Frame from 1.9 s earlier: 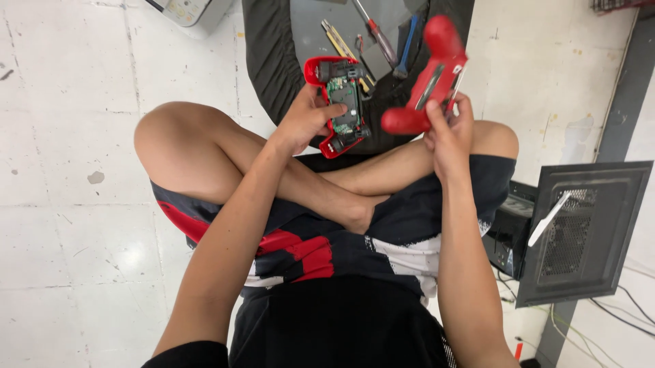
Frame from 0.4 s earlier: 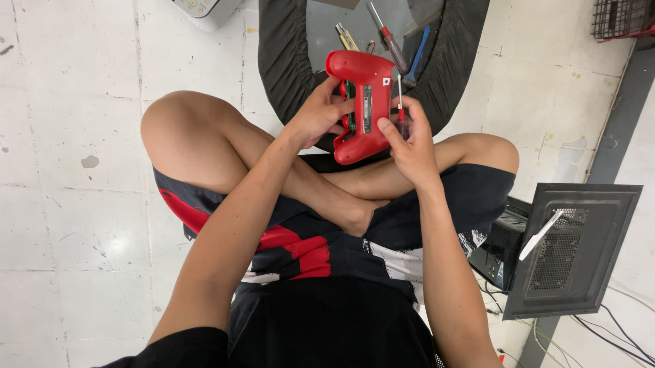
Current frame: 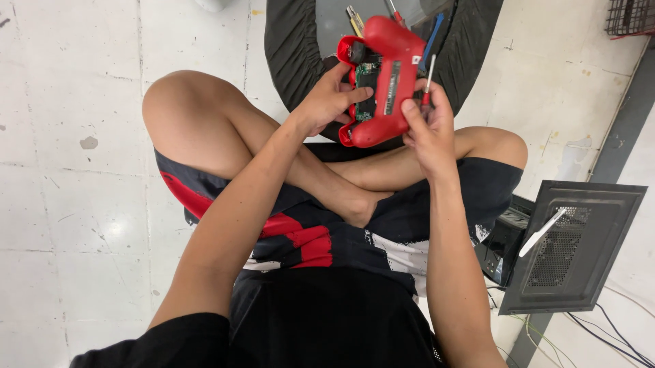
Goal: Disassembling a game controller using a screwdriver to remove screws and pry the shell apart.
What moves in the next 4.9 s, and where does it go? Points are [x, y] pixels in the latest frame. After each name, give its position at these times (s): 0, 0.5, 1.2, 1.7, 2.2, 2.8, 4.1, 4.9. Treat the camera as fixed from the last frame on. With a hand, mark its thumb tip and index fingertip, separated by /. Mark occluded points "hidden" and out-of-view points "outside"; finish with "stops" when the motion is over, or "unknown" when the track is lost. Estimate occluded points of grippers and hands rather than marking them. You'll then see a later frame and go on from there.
red controller back shell: [394, 84] [374, 94] [385, 97] [386, 96] [393, 95] [381, 101] [395, 92] [386, 103]
small red-handled screwdriver: [427, 94] [408, 99] [418, 103] [418, 105] [423, 104] [416, 104] [428, 96] [416, 108]
left hand: [371, 90]/[369, 73] [369, 93]/[370, 77] [369, 90]/[370, 74] [369, 88]/[370, 71] [369, 93]/[369, 78] [365, 104]/[375, 81] [362, 101]/[372, 75] [373, 103]/[372, 78]
right hand: [406, 100]/[410, 91] [387, 106]/[393, 95] [399, 107]/[402, 100] [398, 107]/[404, 99] [405, 108]/[407, 100] [398, 108]/[400, 101] [417, 106]/[413, 90] [409, 117]/[408, 93]

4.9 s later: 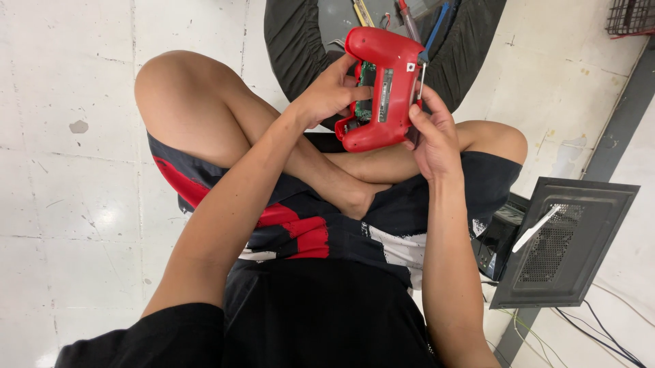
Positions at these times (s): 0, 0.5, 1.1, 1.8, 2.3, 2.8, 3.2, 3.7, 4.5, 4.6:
red controller body with exposed circuit board: [363, 88] [362, 88] [368, 81] [367, 82] [380, 94] [387, 131] [390, 152] [383, 150] [361, 125] [365, 122]
red controller back shell: [389, 91] [388, 90] [475, 112] [473, 116] [479, 114] [523, 125] [553, 150] [543, 135] [448, 14] [448, 14]
small red-handled screwdriver: [420, 97] [416, 98] [449, 84] [441, 87] [465, 73] [511, 75] [527, 94] [501, 63] [479, 37] [484, 40]
left hand: [376, 90]/[376, 65] [375, 90]/[375, 62] [373, 86]/[373, 56] [372, 88]/[374, 58] [385, 103]/[387, 60] [395, 142]/[399, 94] [397, 162]/[408, 107] [395, 153]/[398, 85] [370, 133]/[368, 82] [373, 133]/[373, 69]
right hand: [413, 106]/[411, 81] [408, 105]/[408, 85] [466, 122]/[436, 98] [474, 127]/[425, 98] [474, 116]/[446, 93] [508, 157]/[495, 97] [538, 202]/[504, 116] [529, 147]/[516, 107] [452, 23]/[479, 27] [458, 36]/[483, 28]

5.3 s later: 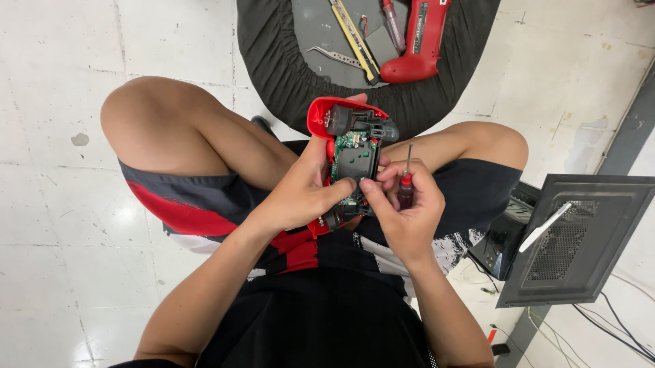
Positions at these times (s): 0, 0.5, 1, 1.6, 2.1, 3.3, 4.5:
red controller body with exposed circuit board: [352, 164] [350, 165] [337, 123] [333, 47] [333, 52] [340, 89] [342, 99]
small red-handled screwdriver: [406, 180] [405, 181] [425, 138] [389, 34] [382, 33] [383, 95] [384, 103]
gray controller battery pack: [382, 46] [382, 46] [382, 46] [382, 46] hidden [361, 114] [363, 129]
left hand: [354, 179]/[359, 94] [354, 190]/[361, 105] [343, 149]/[345, 85] [332, 59]/[334, 15] [331, 69]/[341, 17] [341, 107]/[351, 64] [346, 107]/[354, 67]
right hand: [363, 180]/[381, 178] [369, 178]/[380, 179] [409, 138]/[398, 142] [380, 49]/[386, 27] [377, 51]/[383, 34] [367, 100]/[368, 91] [364, 101]/[362, 99]

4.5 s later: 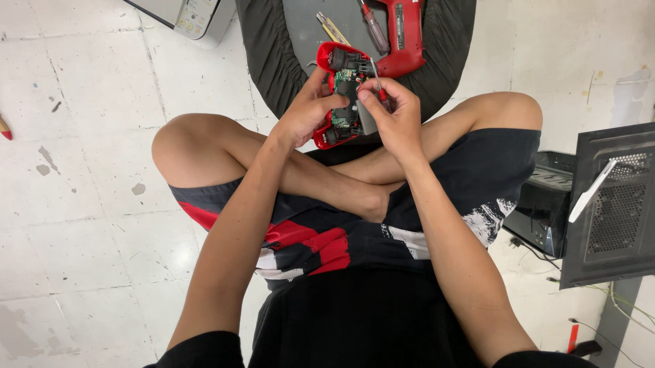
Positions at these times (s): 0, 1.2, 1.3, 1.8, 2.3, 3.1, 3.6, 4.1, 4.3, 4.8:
red controller body with exposed circuit board: [344, 96] [357, 115] [360, 115] [364, 117] [373, 120] [378, 123] [375, 125] [381, 156] [385, 166] [392, 173]
small red-handled screwdriver: [381, 90] [414, 101] [417, 106] [420, 119] [425, 134] [416, 143] [410, 141] [442, 147] [453, 162] [464, 162]
gray controller battery pack: [366, 117] [396, 146] [396, 149] [388, 154] [386, 158] hidden hidden [439, 156] [452, 170] [448, 170]
left hand: [348, 102]/[350, 66] [370, 118]/[350, 67] [367, 118]/[348, 63] [371, 128]/[354, 69] [375, 134]/[357, 79] [390, 135]/[364, 88] [380, 135]/[353, 92] [382, 164]/[375, 110] [384, 179]/[391, 135] [388, 188]/[402, 122]
right hand: [362, 92]/[361, 91] [381, 112]/[384, 104] [380, 114]/[386, 105] [387, 115]/[392, 112] [389, 122]/[397, 123] [394, 126]/[399, 133] [386, 128]/[394, 134] [400, 134]/[406, 136] [420, 145]/[416, 154] [421, 156]/[435, 152]

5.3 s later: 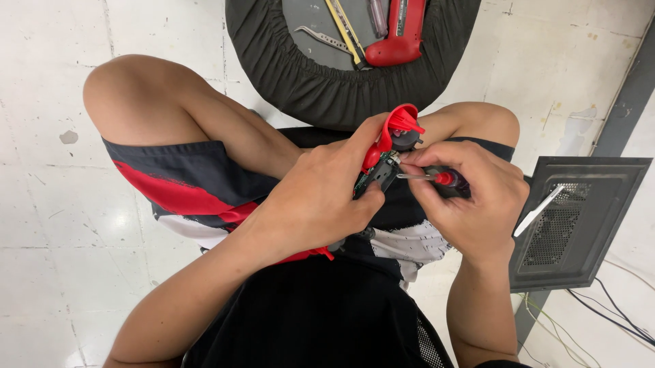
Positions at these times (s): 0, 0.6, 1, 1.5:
red controller body with exposed circuit board: [379, 174] [376, 174] [375, 174] [385, 159]
small red-handled screwdriver: [441, 178] [430, 173] [427, 173] [448, 178]
gray controller battery pack: [440, 185] [438, 186] [436, 187] [402, 208]
left hand: [373, 189]/[397, 119] [369, 190]/[395, 121] [369, 189]/[395, 119] [383, 175]/[367, 121]

